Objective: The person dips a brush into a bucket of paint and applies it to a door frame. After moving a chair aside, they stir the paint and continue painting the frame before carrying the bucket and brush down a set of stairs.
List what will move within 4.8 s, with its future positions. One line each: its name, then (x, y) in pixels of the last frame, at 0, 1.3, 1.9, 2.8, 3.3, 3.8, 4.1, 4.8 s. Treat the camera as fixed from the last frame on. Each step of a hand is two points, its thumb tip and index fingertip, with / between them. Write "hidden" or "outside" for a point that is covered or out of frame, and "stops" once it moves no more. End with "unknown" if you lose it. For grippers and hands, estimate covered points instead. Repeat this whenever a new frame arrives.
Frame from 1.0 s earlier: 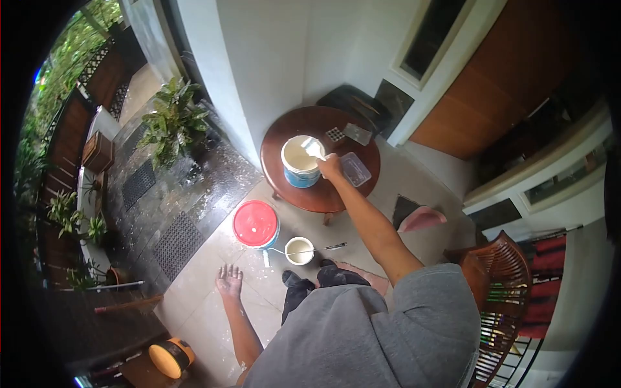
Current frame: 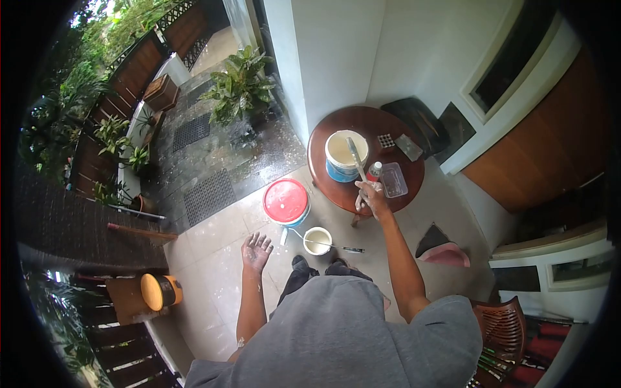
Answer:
open white and blue paint bucket: (345, 156) (345, 156) (341, 158) (331, 266) (297, 354) (254, 387) outside outside
white paintbrush: (358, 163) (370, 194) (379, 210) (355, 304) (280, 387) outside outside outside
left hand: (250, 236)/(258, 233) (324, 163)/(329, 171) (329, 162)/(332, 163) (315, 246)/(317, 247) (302, 348)/(310, 346) outside outside outside
right hand: (358, 183)/(364, 192) (363, 214)/(364, 220) (367, 231)/(366, 235) (336, 317)/(346, 320) (260, 384)/(258, 382) outside outside outside

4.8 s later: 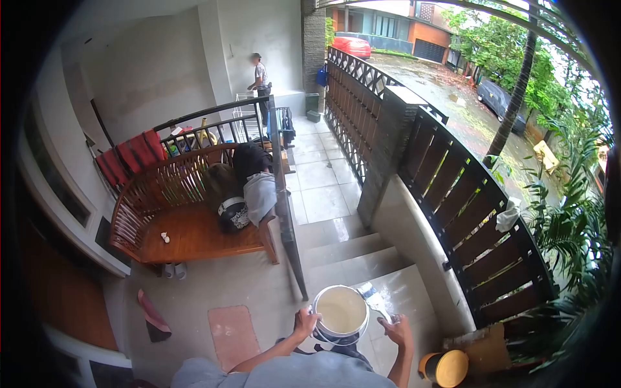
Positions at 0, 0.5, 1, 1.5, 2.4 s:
open white and blue paint bucket: (341, 314) (360, 287) (365, 269) (349, 239) (379, 205)
white paintbrush: (376, 302) (414, 265) (406, 265) (384, 221) (409, 192)
left hand: (320, 315)/(318, 316) (339, 295)/(333, 296) (348, 273)/(342, 271) (335, 249)/(330, 245) (372, 213)/(364, 213)
right hand: (381, 320)/(387, 326) (423, 284)/(426, 290) (414, 281)/(418, 287) (395, 233)/(400, 239) (421, 201)/(424, 204)

